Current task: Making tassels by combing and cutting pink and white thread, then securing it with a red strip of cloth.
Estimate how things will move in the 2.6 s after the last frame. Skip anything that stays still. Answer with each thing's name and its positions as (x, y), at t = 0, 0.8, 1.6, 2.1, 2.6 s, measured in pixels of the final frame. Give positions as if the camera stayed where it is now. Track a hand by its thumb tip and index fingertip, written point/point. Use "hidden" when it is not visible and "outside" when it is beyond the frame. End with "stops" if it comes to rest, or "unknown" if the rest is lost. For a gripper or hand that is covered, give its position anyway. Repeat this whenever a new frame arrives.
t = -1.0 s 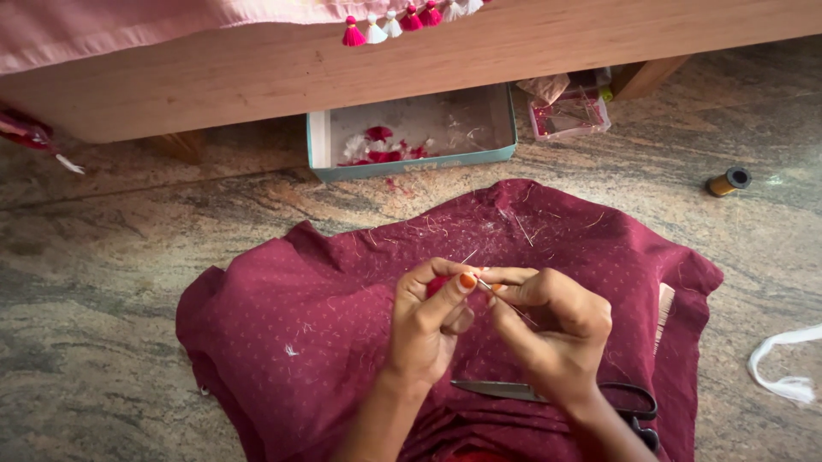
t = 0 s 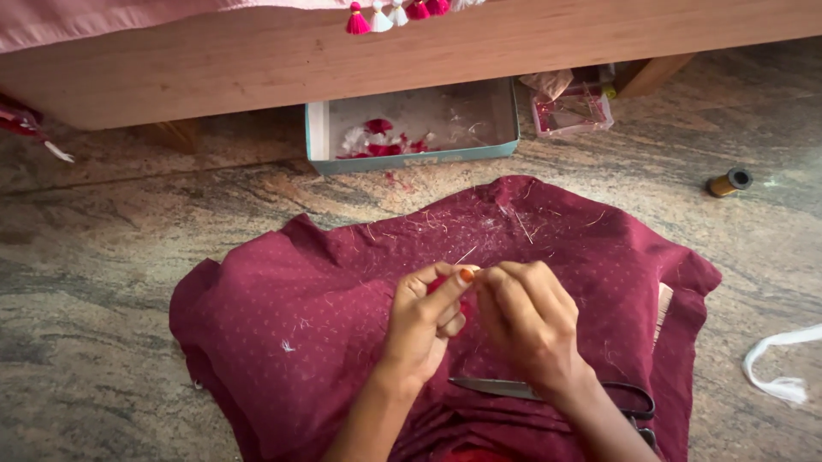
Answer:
left hand: (458, 272)/(471, 275) (484, 304)/(485, 279) (475, 281)/(481, 280) (467, 297)/(471, 293) (485, 314)/(480, 287)
right hand: (482, 277)/(486, 269) (494, 281)/(484, 289) (492, 291)/(482, 261) (488, 295)/(482, 284) (491, 295)/(481, 291)

